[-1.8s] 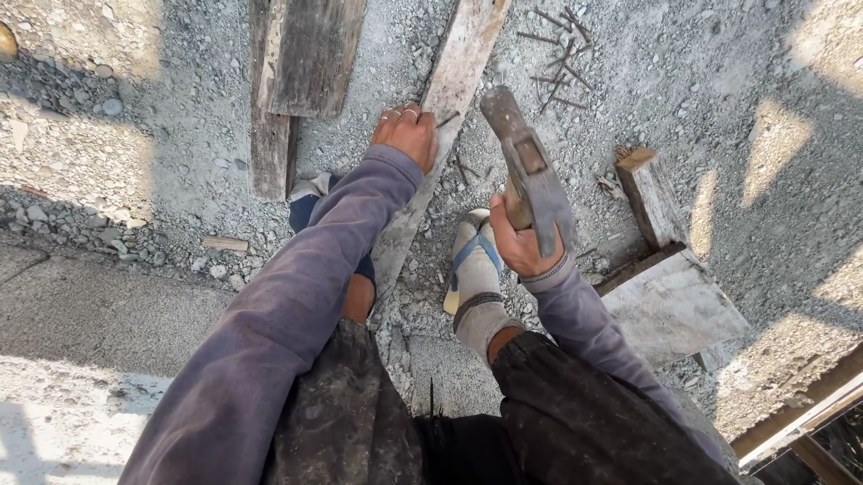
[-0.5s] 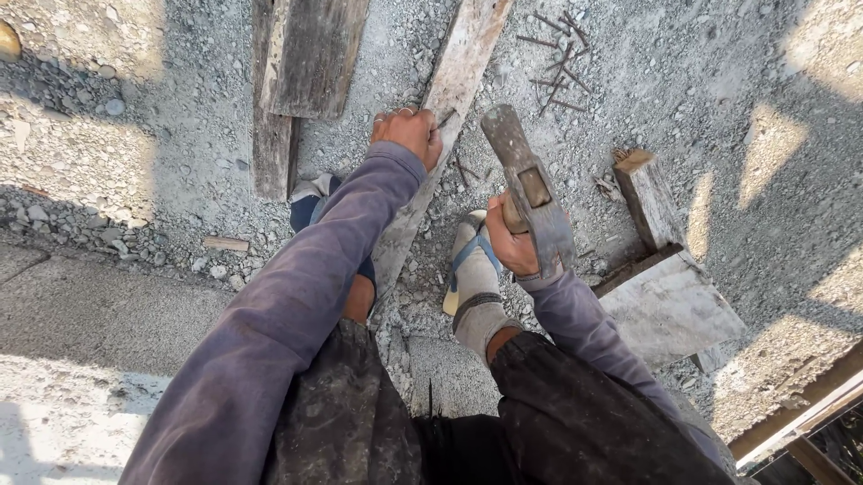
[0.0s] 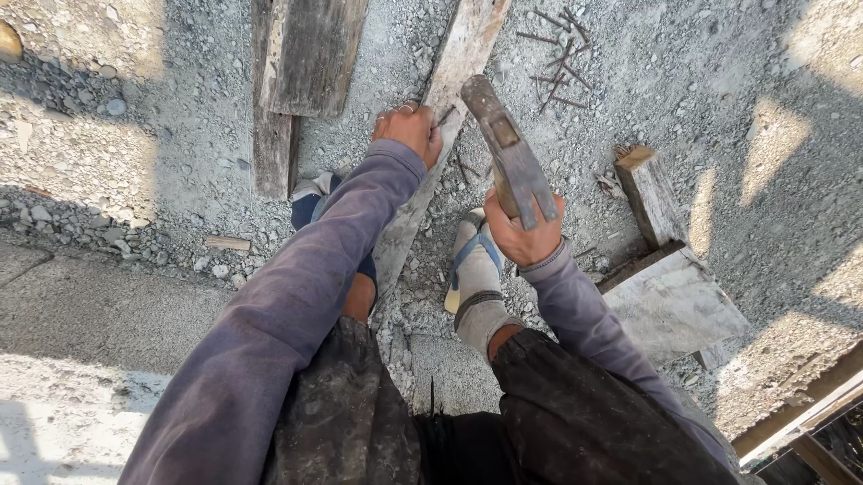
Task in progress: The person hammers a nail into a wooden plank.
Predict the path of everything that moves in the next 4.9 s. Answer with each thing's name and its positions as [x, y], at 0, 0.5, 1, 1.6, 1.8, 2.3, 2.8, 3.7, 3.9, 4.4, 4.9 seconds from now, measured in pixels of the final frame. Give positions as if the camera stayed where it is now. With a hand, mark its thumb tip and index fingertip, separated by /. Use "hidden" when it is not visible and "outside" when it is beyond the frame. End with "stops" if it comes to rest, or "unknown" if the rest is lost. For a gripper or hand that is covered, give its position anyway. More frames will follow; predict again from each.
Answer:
claw hammer with wooden handle: [510, 159] [494, 158] [477, 157] [473, 159] [497, 169] [498, 190] [497, 192] [496, 195] [496, 193] [521, 171] [539, 166]
left hand: [432, 133]/[426, 131] [437, 133]/[428, 131] [437, 131]/[427, 128] [439, 133]/[429, 129] [439, 137]/[432, 139] [416, 111]/[455, 137] [457, 123]/[473, 114] [434, 136]/[432, 133] [438, 140]/[436, 138] [434, 136]/[432, 132] [432, 135]/[432, 132]
right hand: [494, 182]/[493, 198] [489, 205]/[503, 205] [484, 207]/[492, 188] [479, 208]/[487, 191] [481, 216]/[491, 204] [487, 230]/[493, 225] [487, 232]/[491, 223] [482, 236]/[488, 228] [480, 231]/[487, 227] [485, 197]/[503, 194] [495, 200]/[504, 200]

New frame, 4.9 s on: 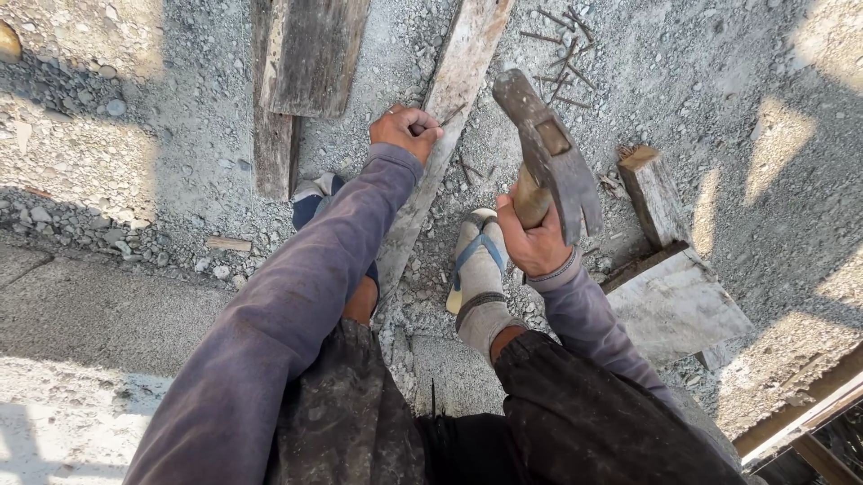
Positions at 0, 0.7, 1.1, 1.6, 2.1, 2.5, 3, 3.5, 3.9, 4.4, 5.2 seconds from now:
claw hammer with wooden handle: [542, 164] [540, 172] [495, 158] [510, 164] [507, 179] [502, 154] [489, 154] [516, 155] [546, 153] [534, 152] [527, 160]
right hand: [498, 199]/[507, 198] [493, 197]/[496, 201] [481, 207]/[490, 201] [490, 214]/[503, 213] [489, 224]/[497, 216] [484, 203]/[498, 193] [478, 204]/[489, 191] [490, 197]/[490, 189] [495, 194]/[502, 199] [503, 191]/[509, 175] [492, 192]/[498, 185]

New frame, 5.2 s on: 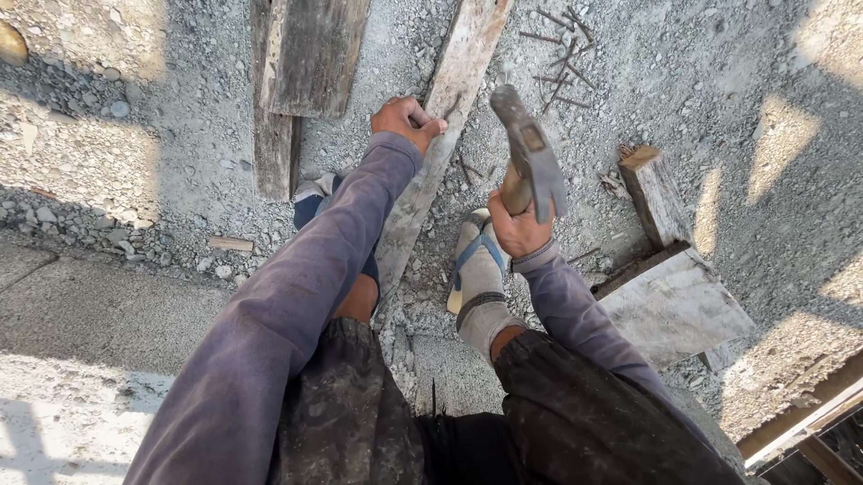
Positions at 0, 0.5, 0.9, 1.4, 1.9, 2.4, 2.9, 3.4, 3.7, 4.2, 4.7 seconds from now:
claw hammer with wooden handle: [525, 159] [506, 162] [506, 168] [504, 162] [487, 160] [507, 162] [519, 168] [525, 167] [492, 158] [486, 160] [506, 158]
left hand: [441, 129]/[427, 130] [446, 133]/[434, 128] [440, 128]/[433, 128] [443, 132]/[424, 114] [440, 127]/[420, 97] stops
right hand: [490, 191]/[495, 184] [489, 211]/[499, 203] [487, 215]/[501, 207] [487, 212]/[498, 201] [478, 212]/[488, 202] [485, 204]/[493, 200] [490, 206]/[493, 205] [493, 205]/[499, 195] [483, 208]/[492, 199] [482, 212]/[490, 201] [487, 200]/[492, 200]

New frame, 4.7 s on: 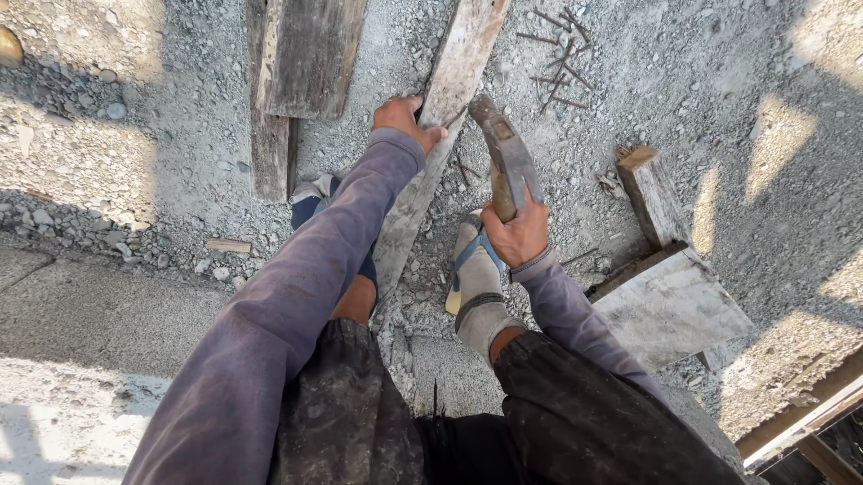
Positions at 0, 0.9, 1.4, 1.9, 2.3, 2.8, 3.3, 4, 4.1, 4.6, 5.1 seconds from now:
claw hammer with wooden handle: [504, 159] [536, 160] [504, 159] [502, 162] [485, 165] [526, 176] [528, 187] [529, 191] [529, 190] [518, 149] [499, 152]
left hand: [443, 136]/[419, 103] [442, 136]/[417, 101] [441, 134]/[414, 98] [438, 133]/[414, 99] [440, 133]/[415, 97] [433, 124]/[477, 95] [429, 120]/[450, 95] [432, 126]/[428, 122] stops
right hand: [485, 201]/[491, 201] [497, 201]/[499, 201] [480, 204]/[491, 198] [487, 211]/[495, 199] [476, 213]/[483, 211] [510, 217]/[517, 212] [519, 229]/[524, 219] [514, 232]/[522, 226] [513, 233]/[522, 230] [497, 194]/[514, 185] [490, 196]/[502, 175]

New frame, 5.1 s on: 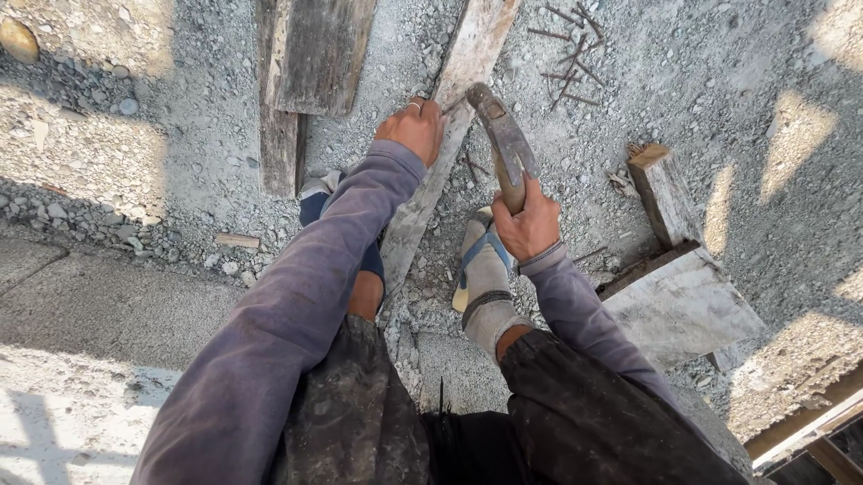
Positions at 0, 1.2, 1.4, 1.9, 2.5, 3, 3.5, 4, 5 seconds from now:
claw hammer with wooden handle: [504, 150] [489, 147] [513, 144] [485, 145] [481, 147] [527, 157] [515, 155] [499, 150] [481, 148]
right hand: [495, 194]/[506, 173] [493, 199]/[505, 182] [503, 191]/[511, 183] [494, 199]/[503, 180] [489, 198]/[501, 181] [505, 212]/[519, 202] [499, 209]/[511, 197] [497, 198]/[503, 189] [487, 204]/[496, 183]

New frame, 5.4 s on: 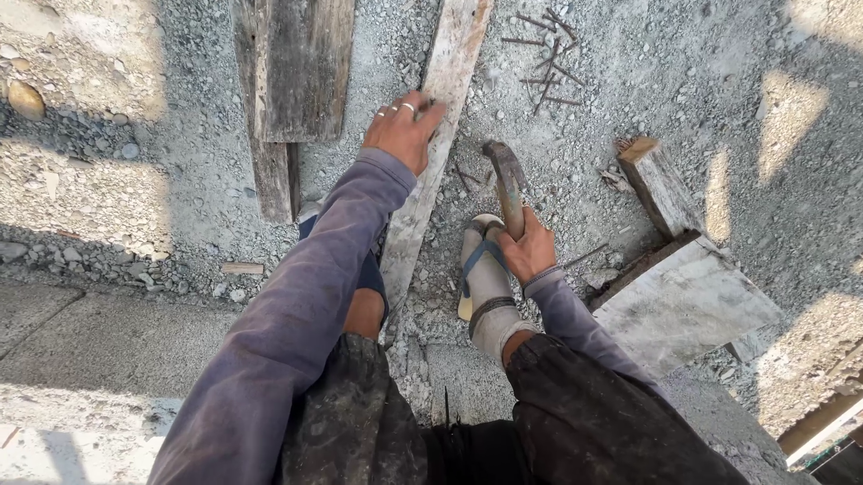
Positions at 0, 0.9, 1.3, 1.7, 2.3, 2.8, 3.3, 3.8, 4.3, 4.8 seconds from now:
claw hammer with wooden handle: [507, 189] [509, 192] [511, 165] [478, 160] [500, 159] [556, 161] [573, 155] [551, 137] [494, 150] [475, 152]
left hand: [427, 126]/[438, 109] [425, 133]/[422, 131] [422, 131]/[422, 130] [425, 133]/[422, 131] [424, 134]/[424, 133] [425, 134]/[424, 133] [422, 134]/[422, 131] [419, 131]/[421, 128] [422, 131]/[423, 129] [422, 133]/[416, 128]
right hand: [499, 236]/[509, 221] [499, 235]/[514, 229] [488, 213]/[507, 204] [469, 208]/[485, 192] [475, 204]/[480, 204] [502, 192]/[502, 189] [512, 195]/[516, 193] [501, 184]/[510, 177] [474, 198]/[498, 191] [477, 190]/[476, 194]

